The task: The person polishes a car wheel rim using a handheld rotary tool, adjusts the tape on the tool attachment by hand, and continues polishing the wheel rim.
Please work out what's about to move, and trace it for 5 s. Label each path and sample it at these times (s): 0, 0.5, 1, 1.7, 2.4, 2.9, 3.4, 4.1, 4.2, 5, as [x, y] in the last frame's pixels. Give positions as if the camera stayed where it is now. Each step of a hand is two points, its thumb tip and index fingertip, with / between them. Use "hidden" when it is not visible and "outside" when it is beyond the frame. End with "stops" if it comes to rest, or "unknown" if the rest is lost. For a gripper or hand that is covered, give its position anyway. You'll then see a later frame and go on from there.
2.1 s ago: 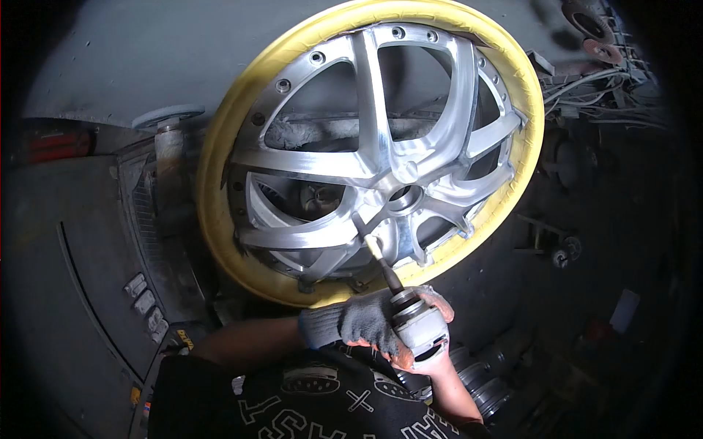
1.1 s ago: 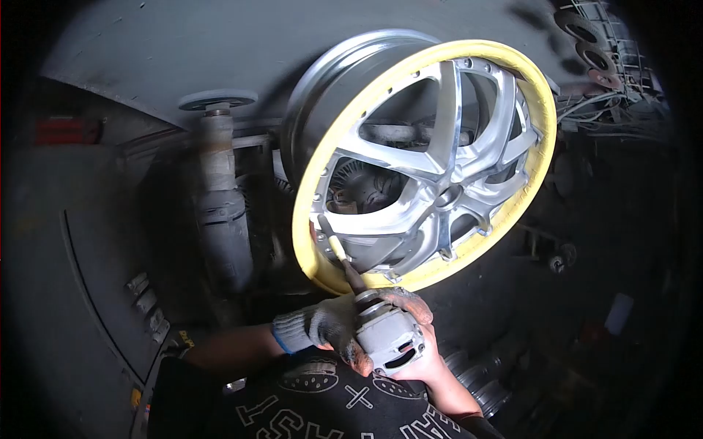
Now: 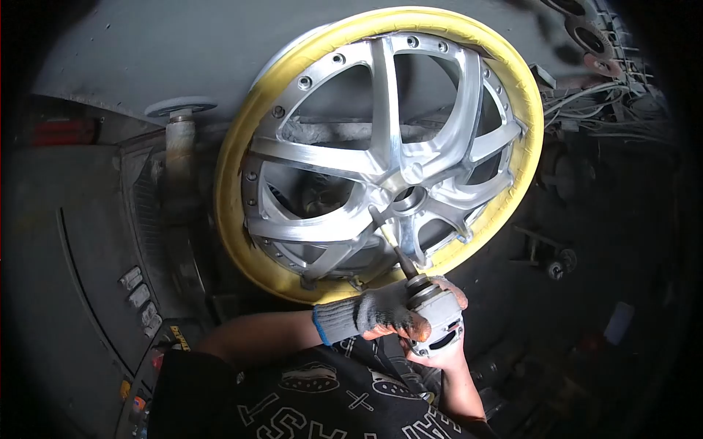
gray rotary polishing tool with taped tip: [428, 303] [390, 335] [313, 344] [417, 316] [444, 291] [437, 302] [455, 276] [429, 306] [416, 315] [278, 345]
left hand: [420, 343]/[460, 305] [366, 380]/[428, 335] [265, 391]/[356, 348] [404, 360]/[447, 321] [453, 323]/[467, 289] [451, 337]/[462, 293] [475, 304]/[482, 283] [440, 344]/[455, 307] [421, 356]/[444, 311] [223, 378]/[321, 360]
right hand: [401, 352]/[419, 311] [372, 381]/[388, 328] [309, 380]/[319, 327] [383, 362]/[403, 321] [413, 342]/[422, 307] [412, 354]/[433, 291] [427, 332]/[440, 287] [407, 356]/[417, 307] [393, 368]/[409, 307] [291, 381]/[308, 328]

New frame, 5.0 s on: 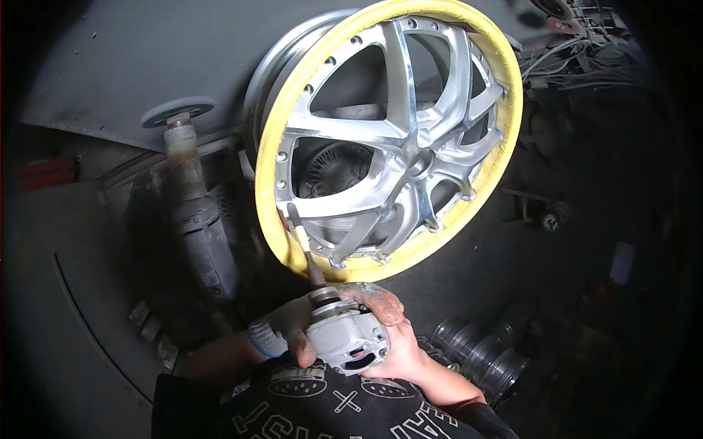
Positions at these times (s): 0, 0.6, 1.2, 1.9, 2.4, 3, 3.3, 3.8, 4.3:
gray rotary polishing tool with taped tip: [336, 322] [463, 260] [473, 230] [476, 229] [461, 254] [384, 311] [334, 318] [393, 313] [460, 253]
left hand: [296, 369]/[389, 319] [478, 285]/[482, 257] [493, 248]/[493, 230] [494, 237]/[496, 222] [477, 276]/[482, 245] [354, 349]/[427, 306] [283, 361]/[382, 314] [365, 374]/[437, 298] [482, 263]/[475, 238]
right hand: [350, 362]/[359, 299] [424, 320]/[440, 276] [459, 293]/[462, 252] [461, 287]/[464, 249] [447, 316]/[448, 277] [379, 353]/[389, 308] [344, 358]/[355, 303] [383, 355]/[398, 299] [443, 296]/[452, 256]

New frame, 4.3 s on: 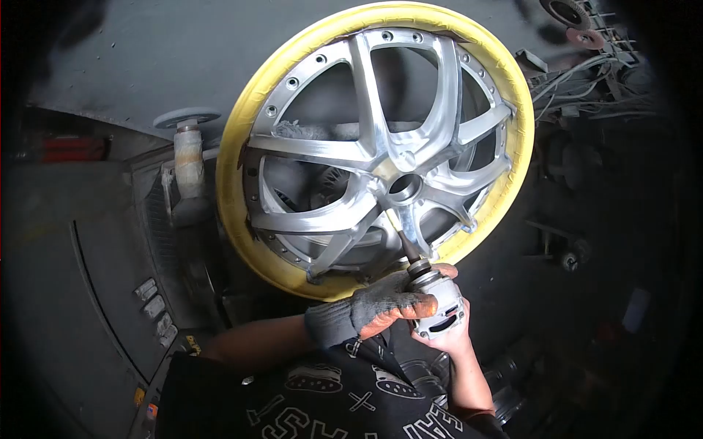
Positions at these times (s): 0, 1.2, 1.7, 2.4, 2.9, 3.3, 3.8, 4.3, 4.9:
gray rotary polishing tool with taped tip: [431, 290] [340, 337] [281, 332] [432, 289] [406, 308] [351, 334] [280, 333] [336, 333] [403, 301]
left hand: [433, 309]/[451, 277] [319, 367]/[372, 323] [243, 356]/[317, 314] [434, 308]/[455, 271] [402, 338]/[435, 293] [320, 354]/[388, 322] [225, 336]/[325, 320] [299, 348]/[365, 319] [394, 307]/[431, 284]
right hand: [409, 331]/[427, 291] [340, 364]/[356, 321] [296, 359]/[308, 319] [418, 332]/[434, 281] [398, 345]/[411, 287] [353, 372]/[371, 322] [301, 374]/[314, 328] [333, 368]/[358, 319] [391, 339]/[411, 291]

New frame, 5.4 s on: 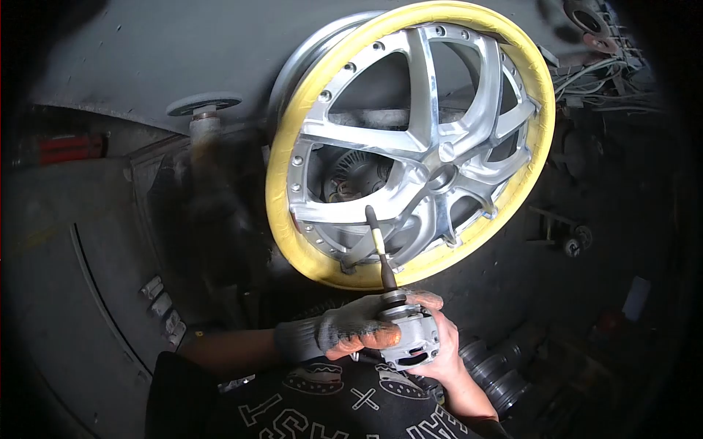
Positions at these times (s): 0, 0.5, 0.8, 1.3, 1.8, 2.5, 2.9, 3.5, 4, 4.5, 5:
gray rotary polishing tool with taped tip: [403, 322] [359, 323] [343, 321] [380, 323] [463, 281] [401, 323] [361, 330] [326, 326] [334, 327] [352, 329] [476, 279]
left hand: [396, 335]/[434, 304] [335, 339]/[396, 303] [312, 336]/[380, 300] [363, 350]/[414, 298] [471, 284]/[483, 266] [393, 345]/[429, 304] [337, 346]/[403, 309] [284, 335]/[366, 306] [294, 333]/[373, 308] [329, 339]/[391, 310] [482, 288]/[494, 264]
right hand: [391, 361]/[415, 306] [365, 359]/[380, 310] [354, 357]/[366, 304] [374, 368]/[398, 304] [444, 320]/[463, 270] [387, 349]/[409, 297] [357, 361]/[378, 306] [335, 366]/[354, 310] [342, 365]/[361, 310] [358, 364]/[379, 316] [454, 317]/[472, 275]

